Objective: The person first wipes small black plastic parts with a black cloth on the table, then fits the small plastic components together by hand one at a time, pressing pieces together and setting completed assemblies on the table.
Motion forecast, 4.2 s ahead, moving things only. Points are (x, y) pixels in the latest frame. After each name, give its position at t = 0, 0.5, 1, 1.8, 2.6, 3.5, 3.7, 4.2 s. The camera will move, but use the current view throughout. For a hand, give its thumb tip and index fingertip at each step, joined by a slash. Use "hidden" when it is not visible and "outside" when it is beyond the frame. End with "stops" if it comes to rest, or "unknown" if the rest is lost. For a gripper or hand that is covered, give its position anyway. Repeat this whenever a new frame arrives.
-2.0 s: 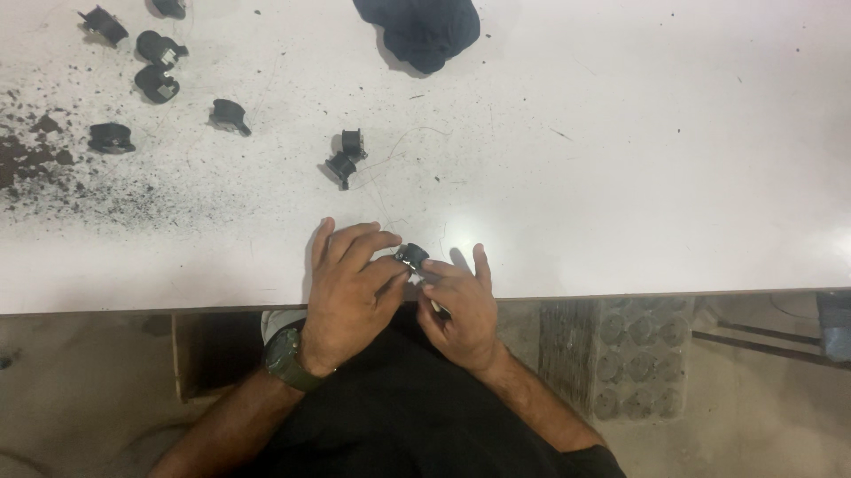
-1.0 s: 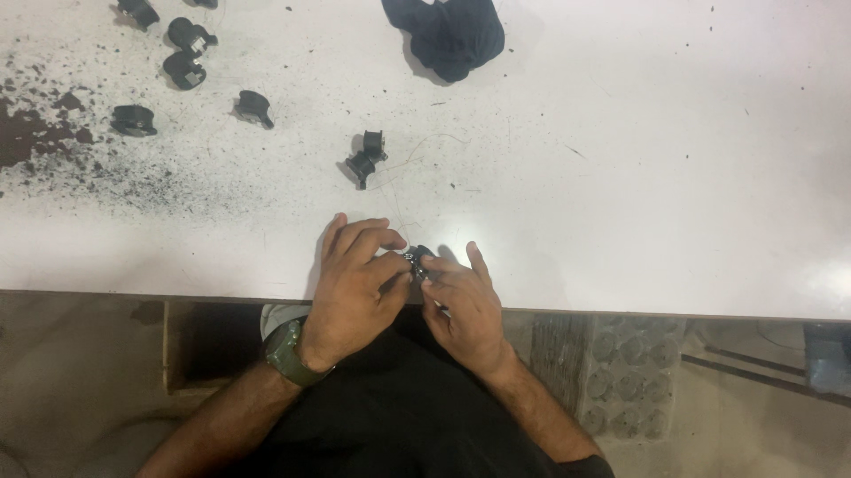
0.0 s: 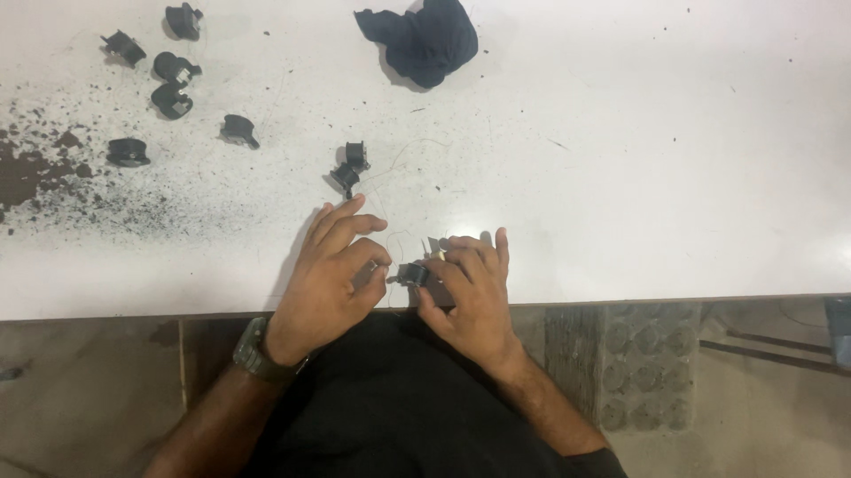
small black plastic bobbin: (411, 274) (421, 286) (418, 287) (419, 283) (421, 291) (424, 291) (424, 290) (482, 236)
small metal snips with pale handle: (436, 254) (442, 263) (440, 269) (448, 255) (444, 267) (443, 326) (442, 325) hidden
left hand: (383, 273)/(386, 263) (401, 291)/(401, 285) (407, 305)/(403, 298) (395, 294)/(393, 287) (398, 297)/(392, 290) (405, 298)/(398, 296) (405, 297)/(400, 296) (351, 225)/(359, 201)
right hand: (423, 290)/(428, 263) (428, 302)/(434, 276) (420, 307)/(430, 282) (418, 305)/(433, 270) (424, 308)/(434, 279) (433, 317)/(435, 311) (433, 318)/(432, 308) (488, 266)/(496, 256)

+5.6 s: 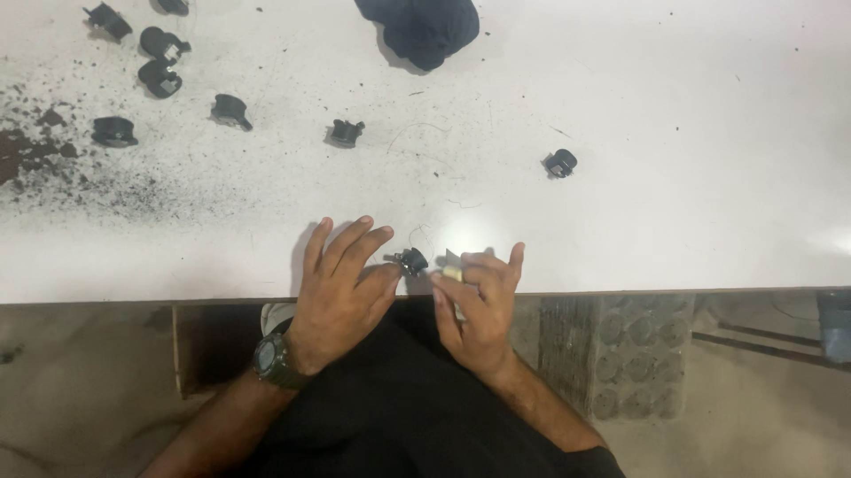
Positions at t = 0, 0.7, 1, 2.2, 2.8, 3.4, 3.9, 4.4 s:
small metal snips with pale handle: (452, 271) (430, 305) (428, 302) (439, 241) (437, 250) (435, 251) (453, 254) (436, 312)
left hand: (396, 281)/(392, 274) (402, 283)/(397, 280) (397, 277)/(393, 273) (399, 258)/(401, 255) (400, 288)/(397, 278) (400, 287)/(396, 279) (402, 279)/(389, 278) (406, 286)/(398, 283)
right hand: (429, 285)/(433, 272) (416, 294)/(420, 284) (418, 294)/(420, 284) (411, 281)/(424, 248) (410, 286)/(424, 259) (412, 289)/(424, 263) (432, 288)/(436, 269) (427, 303)/(430, 291)

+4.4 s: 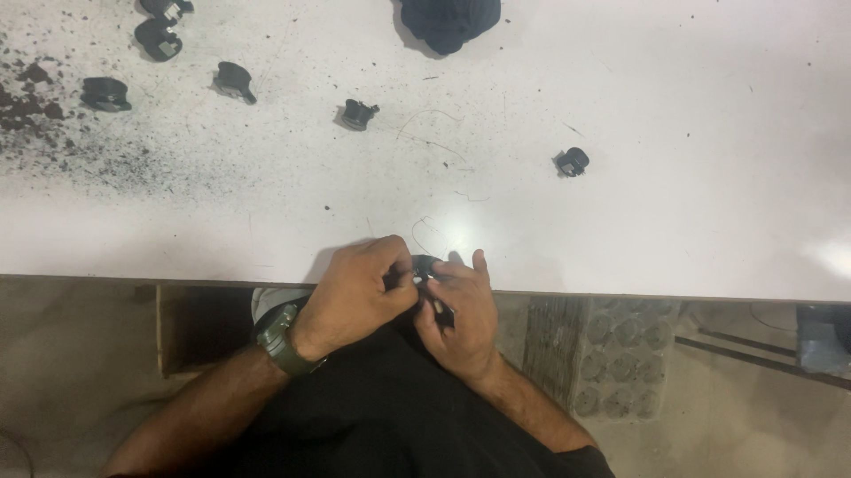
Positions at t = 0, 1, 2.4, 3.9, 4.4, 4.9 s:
small black plastic bobbin: (424, 268) (575, 178) stops
small black plastic bobbin: (356, 114) (357, 113) (418, 254) (417, 256) (420, 251) (431, 256)
small metal snips with pale handle: (436, 305) (487, 243) (447, 238) (429, 303) (433, 294) (451, 237)
left hand: (407, 278)/(399, 274) (355, 133)/(358, 91) (398, 280)/(397, 260) (401, 269)/(404, 260) (398, 266)/(401, 255) (413, 258)/(411, 252)
right hand: (427, 296)/(431, 285) (489, 258)/(485, 246) (415, 279)/(437, 251) (419, 290)/(421, 288) (425, 278)/(424, 274) (418, 274)/(434, 245)

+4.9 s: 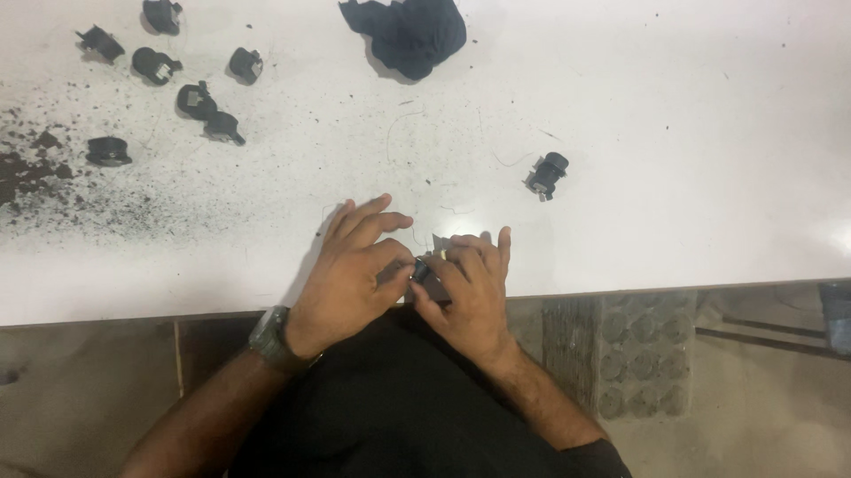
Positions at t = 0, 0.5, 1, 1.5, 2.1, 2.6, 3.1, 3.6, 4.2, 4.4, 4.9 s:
small black plastic bobbin: (423, 270) (412, 275) (416, 275) (421, 277) (430, 272) (531, 187) stops
small black plastic bobbin: (222, 126) (222, 126) (222, 126) (222, 126) (222, 126) (308, 208) (381, 278) (414, 279) (404, 273) stops
small metal snips with pale handle: (441, 250) (435, 255) (441, 251) (437, 314) (444, 310) (494, 245) (414, 245) (437, 256) (449, 317) (430, 309) (426, 308)
left hand: (405, 273)/(402, 268) (402, 297)/(399, 287) (396, 284)/(388, 283) (403, 284)/(394, 283) (407, 281)/(400, 280) (217, 130)/(230, 115) (382, 295)/(372, 261) (396, 293)/(397, 279) (391, 294)/(391, 284) stops
right hand: (413, 288)/(426, 259) (412, 294)/(422, 266) (421, 295)/(428, 268) (427, 305)/(429, 296) (436, 290)/(436, 281) (501, 252)/(501, 241) (392, 302)/(402, 256) (412, 299)/(426, 269) (442, 314)/(457, 307) (416, 301)/(419, 292) (414, 301)/(416, 289)

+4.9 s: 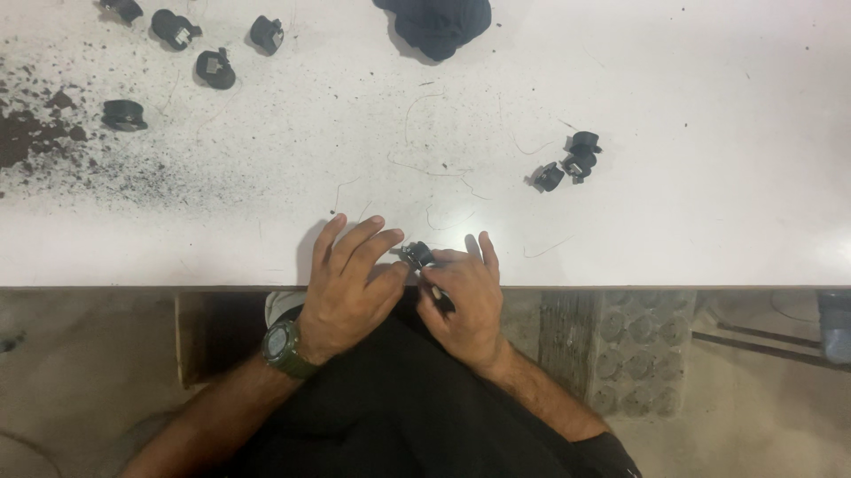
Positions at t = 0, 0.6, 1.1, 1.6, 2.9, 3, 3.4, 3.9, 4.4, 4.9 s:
small black plastic bobbin: (416, 254) (416, 253) (417, 254) (417, 249) (427, 258) (427, 258) (431, 259) (508, 201) (538, 161) (538, 161)
small black plastic bobbin: (266, 35) (266, 35) (266, 35) (266, 35) (266, 35) (266, 35) (266, 35) (266, 35) (372, 188) (415, 257)
small metal snips with pale handle: (436, 292) (433, 289) (432, 294) (449, 265) (457, 267) (443, 291) (448, 299) (525, 226) (479, 234) (430, 237)
left hand: (401, 275)/(399, 271) (400, 270)/(399, 261) (400, 270)/(402, 260) (395, 256)/(391, 235) (407, 271)/(399, 268) (410, 270)/(404, 267) (416, 273)/(409, 270) (354, 165)/(340, 130) (369, 196)/(374, 179) (399, 280)/(411, 257)
right hand: (424, 285)/(427, 273) (422, 282)/(427, 275) (422, 281)/(422, 277) (440, 287)/(432, 275) (441, 279)/(444, 267) (434, 290)/(442, 278) (437, 289)/(437, 277) (514, 232)/(524, 218) (471, 257)/(467, 244) (408, 278)/(419, 246)

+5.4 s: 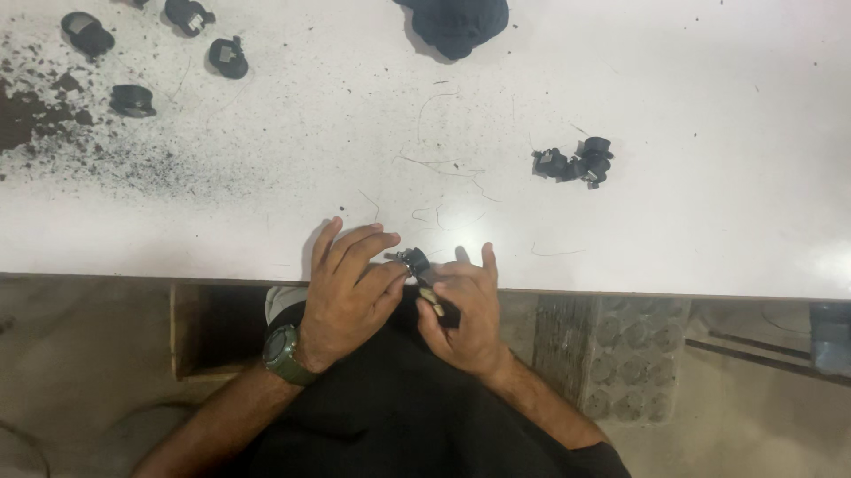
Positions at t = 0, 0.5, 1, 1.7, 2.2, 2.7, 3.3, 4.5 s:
small metal snips with pale handle: (429, 296) (427, 303) (424, 303) hidden hidden (445, 236) (435, 243) (441, 294)
left hand: (401, 278)/(400, 269) (393, 280)/(391, 276) (395, 284)/(395, 281) (391, 280)/(392, 273) (388, 276)/(390, 272) (387, 248)/(385, 246) (387, 270)/(386, 263) (399, 274)/(394, 270)
right hand: (425, 297)/(437, 285) (416, 297)/(421, 289) (411, 295)/(415, 287) (411, 295)/(413, 296) (408, 284)/(405, 283) (414, 281)/(430, 253) (403, 278)/(420, 256) (429, 292)/(437, 283)

